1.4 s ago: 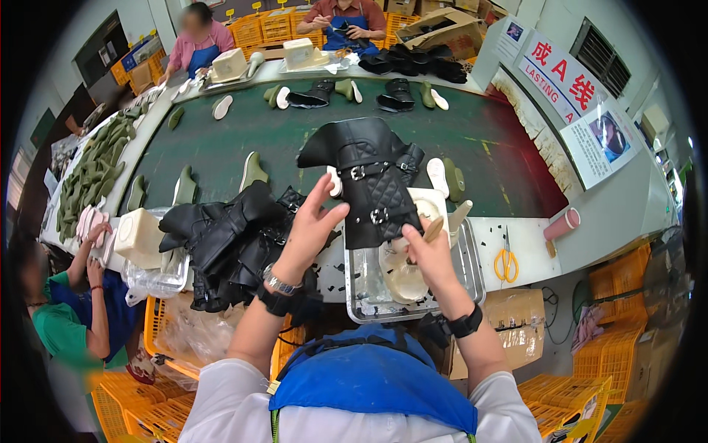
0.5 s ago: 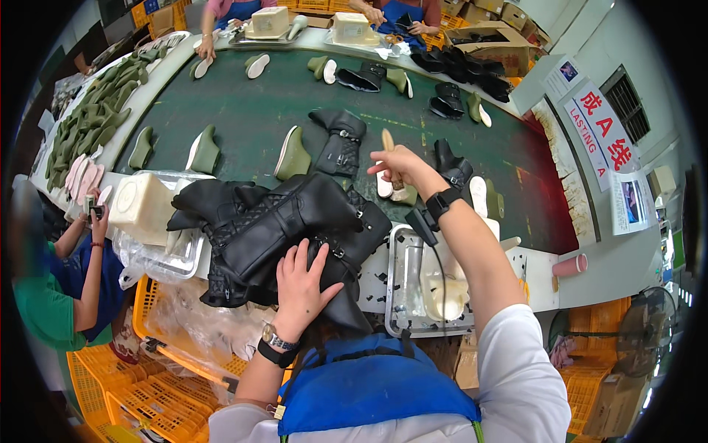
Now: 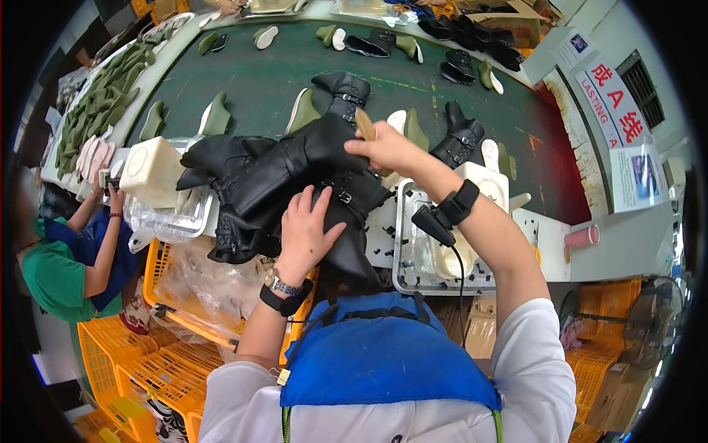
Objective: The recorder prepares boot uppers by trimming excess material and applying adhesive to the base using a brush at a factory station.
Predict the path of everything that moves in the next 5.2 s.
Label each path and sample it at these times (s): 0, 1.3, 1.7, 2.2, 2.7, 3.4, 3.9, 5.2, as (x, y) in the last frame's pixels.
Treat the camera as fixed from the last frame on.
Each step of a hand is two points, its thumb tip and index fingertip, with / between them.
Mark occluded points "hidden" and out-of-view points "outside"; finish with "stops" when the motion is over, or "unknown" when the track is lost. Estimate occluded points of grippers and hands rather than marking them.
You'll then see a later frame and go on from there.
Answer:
black quilted boot upper with buckles: (285, 172) (464, 188) (433, 210) (425, 174) (463, 164) (387, 230) (376, 237) (435, 280)
wooden-handled glue brush: (367, 133) hidden (528, 205) (473, 222) (477, 215) (500, 257) (468, 261) (505, 240)
left hand: (337, 225)/(327, 189) (385, 226)/(368, 149) (381, 185)/(406, 159) (382, 203)/(385, 179) (435, 219)/(439, 146) (366, 276)/(374, 231) (356, 275)/(367, 240) (397, 320)/(423, 251)
right hand: (345, 147)/(357, 147) (529, 230)/(520, 230) (522, 225)/(502, 221) (466, 233)/(468, 218) (476, 220)/(468, 219) (509, 240)/(490, 248) (462, 264)/(463, 263) (497, 239)/(494, 237)

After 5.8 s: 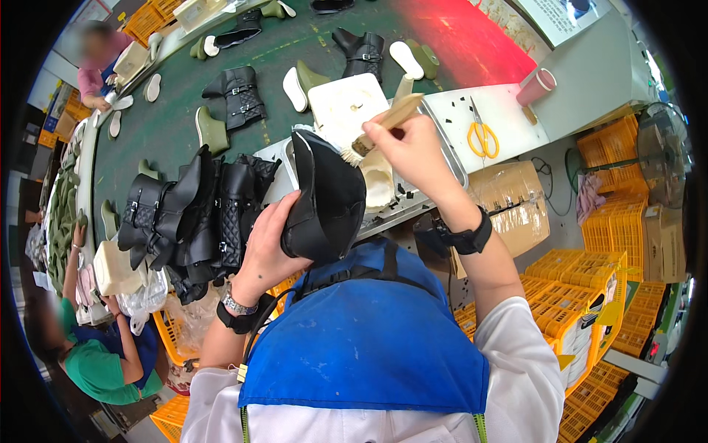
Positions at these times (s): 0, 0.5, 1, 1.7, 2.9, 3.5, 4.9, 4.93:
black quilted boot upper with buckles: (323, 205) (332, 206) (295, 166) (301, 168) (294, 244) (299, 242) hidden hidden
wooden-handled glue brush: (382, 125) (387, 118) (378, 154) (387, 142) (404, 158) (356, 159) (387, 149) (392, 141)
left hand: (311, 251)/(297, 193) (320, 253)/(307, 189) (295, 216)/(268, 162) (293, 219)/(280, 169) (251, 240)/(296, 212) (257, 239)/(303, 222) unknown
right hand: (370, 130)/(373, 134) (374, 120)/(375, 123) (362, 158)/(363, 158) (371, 145)/(371, 144) (393, 166)/(394, 170) (336, 172)/(335, 168) (376, 149)/(372, 151) (381, 142)/(376, 145)

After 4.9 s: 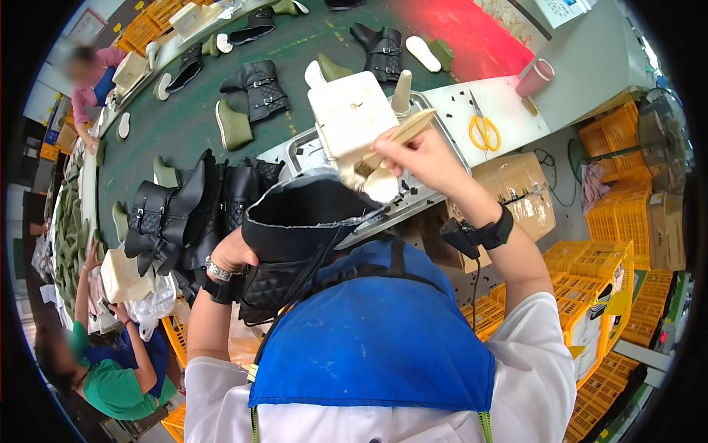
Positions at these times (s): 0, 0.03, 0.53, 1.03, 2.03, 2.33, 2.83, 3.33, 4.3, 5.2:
black quilted boot upper with buckles: hidden hidden (245, 131) (282, 121) (195, 118) (139, 69) (163, 83) (209, 128) stops
wooden-handled glue brush: (389, 144) (394, 137) (408, 151) (379, 159) (413, 148) (425, 157) (426, 180) (428, 198) (417, 187) (424, 168)
right hand: (378, 144)/(375, 148) (383, 138)/(379, 141) (404, 139)/(391, 147) (366, 156)/(363, 153) (429, 135)/(421, 142) (436, 145)/(427, 152) (436, 166)/(428, 174) (439, 182)/(430, 186) (427, 162)/(424, 173) (430, 156)/(424, 163)

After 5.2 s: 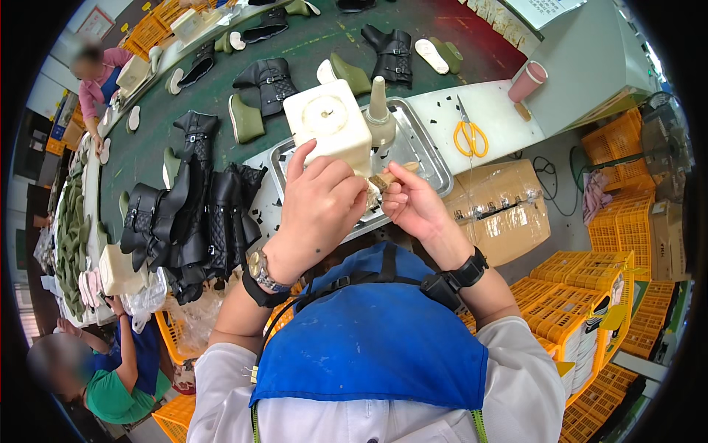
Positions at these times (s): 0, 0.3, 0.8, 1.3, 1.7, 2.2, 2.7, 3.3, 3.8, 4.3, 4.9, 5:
wooden-handled glue brush: (389, 176) (384, 173) (389, 175) (375, 180) (371, 183) (372, 183) (365, 178) stops
left hand: (356, 192)/(358, 190) (343, 187)/(344, 186) (247, 184)/(247, 185) (243, 187)/(239, 174) (260, 190)/(261, 186) (253, 202)/(250, 208) (258, 195)/(258, 185) (330, 177)/(317, 191) (431, 182)/(431, 157) (501, 178)/(495, 175) (347, 178)/(354, 196) (307, 189)/(317, 217)
right hand: (394, 164)/(388, 171) (396, 159)/(388, 166) (400, 155)/(398, 167) (377, 161)/(376, 172) (370, 163)/(371, 172) (363, 183)/(366, 184) (377, 170)/(377, 170) (580, 148)/(587, 171) (526, 180)/(506, 171) (586, 183)/(564, 165) (465, 221)/(465, 224) (459, 225)/(460, 225)

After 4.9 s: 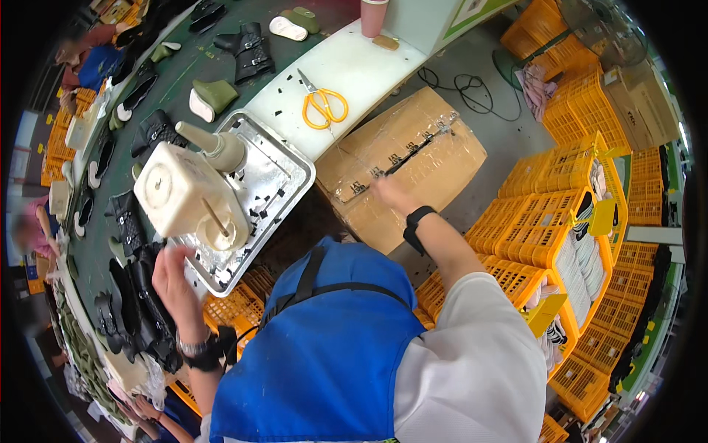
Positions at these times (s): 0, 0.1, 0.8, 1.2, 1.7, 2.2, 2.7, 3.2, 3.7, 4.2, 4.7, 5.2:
cardboard box of boot uppers: (400, 164) (400, 159) (391, 220) (402, 201) (417, 180) (407, 168) (409, 170) (419, 172) (418, 161) (431, 159) (433, 176) (404, 210)
left hand: (169, 249)/(189, 255) (154, 271)/(175, 286) (153, 265)/(167, 287) (153, 271)/(166, 291) (162, 268)/(175, 290) (180, 256)/(193, 274) (165, 270)/(180, 282) (182, 258)/(194, 269) (177, 279)/(188, 291) (187, 283)/(198, 294) (198, 279)/(207, 286) (182, 296)/(189, 303)
right hand: (373, 187)/(377, 189) (369, 193)/(372, 192) (435, 213)/(440, 207) (446, 252)/(457, 234) (402, 225)/(423, 235) (414, 229)/(418, 234) (443, 234)/(449, 236) (447, 227)/(457, 226) (384, 174)/(392, 173) (349, 146)/(356, 144) (391, 187)/(395, 182) (395, 210)/(405, 207)

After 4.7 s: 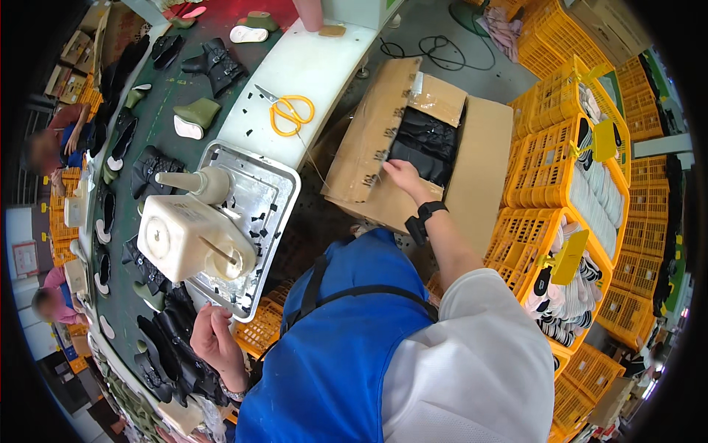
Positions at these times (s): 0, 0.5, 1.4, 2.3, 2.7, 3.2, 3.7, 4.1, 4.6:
cardboard box of boot uppers: (407, 150) (399, 158) (403, 160) (403, 157) (410, 171) (409, 175) (400, 181) (384, 193) (309, 277)
left hand: (214, 312)/(224, 316) (205, 331)/(214, 335) (217, 348)/(222, 354) (213, 333)/(221, 338) (215, 331)/(220, 337) (223, 336)/(223, 341) (210, 350)/(213, 354) (205, 349)/(206, 353) (201, 363)/(202, 370)
right hand: (383, 168)/(386, 162) (393, 190)/(402, 184) (364, 238)/(376, 224) (372, 221)/(376, 211) (398, 247)/(401, 236) (400, 250)/(411, 238) (401, 234)/(402, 225) (365, 255)/(367, 242) (295, 307)/(290, 295)

